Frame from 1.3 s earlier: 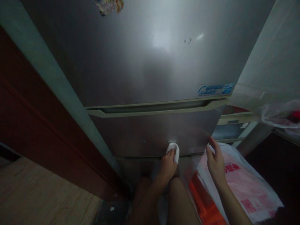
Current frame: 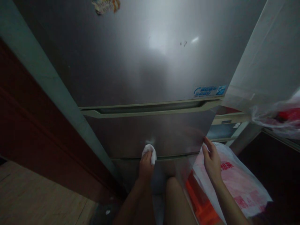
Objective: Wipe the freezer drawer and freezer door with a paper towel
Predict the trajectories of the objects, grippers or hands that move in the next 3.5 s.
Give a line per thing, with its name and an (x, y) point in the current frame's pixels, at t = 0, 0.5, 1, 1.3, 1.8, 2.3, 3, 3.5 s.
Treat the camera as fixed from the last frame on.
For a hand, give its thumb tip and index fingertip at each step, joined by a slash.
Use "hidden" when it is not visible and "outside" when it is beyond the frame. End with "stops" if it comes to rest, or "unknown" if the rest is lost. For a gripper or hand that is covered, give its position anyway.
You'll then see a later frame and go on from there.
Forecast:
white paper towel: (150, 153) (165, 155) (174, 157) (157, 154) (108, 157) (122, 146) (177, 161) (197, 192)
left hand: (150, 160)/(152, 151) (167, 159)/(169, 157) (171, 153)/(170, 152) (153, 156)/(154, 152) (106, 156)/(106, 153) (128, 145)/(126, 142) (181, 162)/(180, 159) (195, 192)/(196, 192)
right hand: (204, 146)/(205, 138) (204, 146)/(205, 138) (204, 146)/(205, 139) (205, 147)/(205, 139) (204, 147)/(205, 138) (204, 146)/(205, 138) (207, 156)/(206, 146) (210, 188)/(204, 185)

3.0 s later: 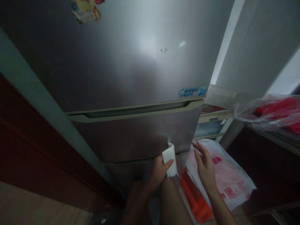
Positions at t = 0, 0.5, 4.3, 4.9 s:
white paper towel: (170, 160) (190, 189) (214, 183) (214, 183)
left hand: (173, 161)/(172, 158) (187, 188)/(188, 188) (147, 207)/(150, 192) (147, 207)/(148, 191)
right hand: (195, 152)/(195, 143) (200, 183)/(195, 181) (154, 206)/(151, 193) (157, 206)/(153, 193)

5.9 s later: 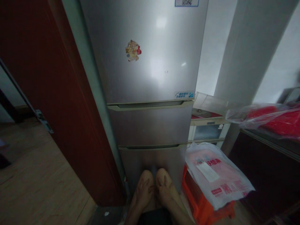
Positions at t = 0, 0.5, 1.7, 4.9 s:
left hand: (150, 190)/(152, 183) (138, 211)/(140, 211) (145, 202)/(147, 203) (143, 199)/(146, 205)
right hand: (159, 192)/(155, 183) outside/(161, 207) outside/(147, 203) (159, 211)/(159, 209)

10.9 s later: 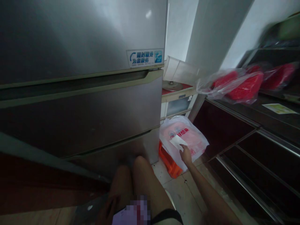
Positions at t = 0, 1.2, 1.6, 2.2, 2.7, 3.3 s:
white paper towel: (178, 142) (175, 136) (173, 140) (135, 165) (131, 144) (151, 116)
silver freezer door: (94, 119) (94, 119) (94, 119) (94, 119) (94, 119) (105, 112)
right hand: (181, 150)/(179, 145) (180, 142)/(178, 139) (176, 143)/(175, 144) (150, 154)/(149, 149) (144, 132)/(146, 127) (154, 110)/(157, 109)

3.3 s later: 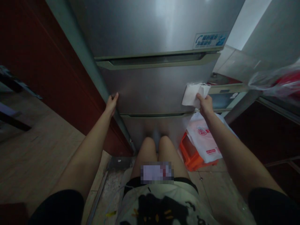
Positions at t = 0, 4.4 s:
white paper towel: (195, 95) (182, 94)
silver freezer door: (155, 88) (245, 101)
left hand: (117, 93)/(118, 93) (146, 77)/(147, 73)
right hand: (196, 93)/(197, 94) (183, 93)/(183, 93)

